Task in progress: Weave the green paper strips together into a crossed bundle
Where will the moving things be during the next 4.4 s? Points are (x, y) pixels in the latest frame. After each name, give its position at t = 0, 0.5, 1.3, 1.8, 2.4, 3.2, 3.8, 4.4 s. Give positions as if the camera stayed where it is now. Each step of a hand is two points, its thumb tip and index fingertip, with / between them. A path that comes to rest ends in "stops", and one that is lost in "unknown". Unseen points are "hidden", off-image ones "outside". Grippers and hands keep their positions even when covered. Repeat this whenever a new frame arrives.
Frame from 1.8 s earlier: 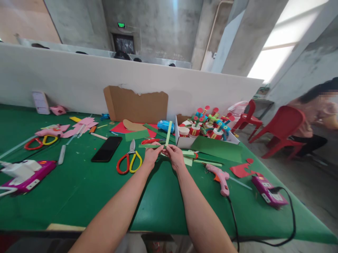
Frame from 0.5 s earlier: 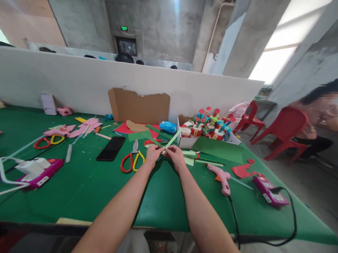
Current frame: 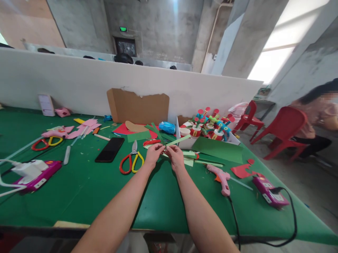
right hand: (167, 145)/(169, 147) (166, 146)/(167, 147) (186, 139)/(181, 142) (185, 139)/(172, 152) (168, 143)/(169, 151) (168, 145)/(168, 145) (167, 145)/(167, 145) (162, 147)/(163, 146)

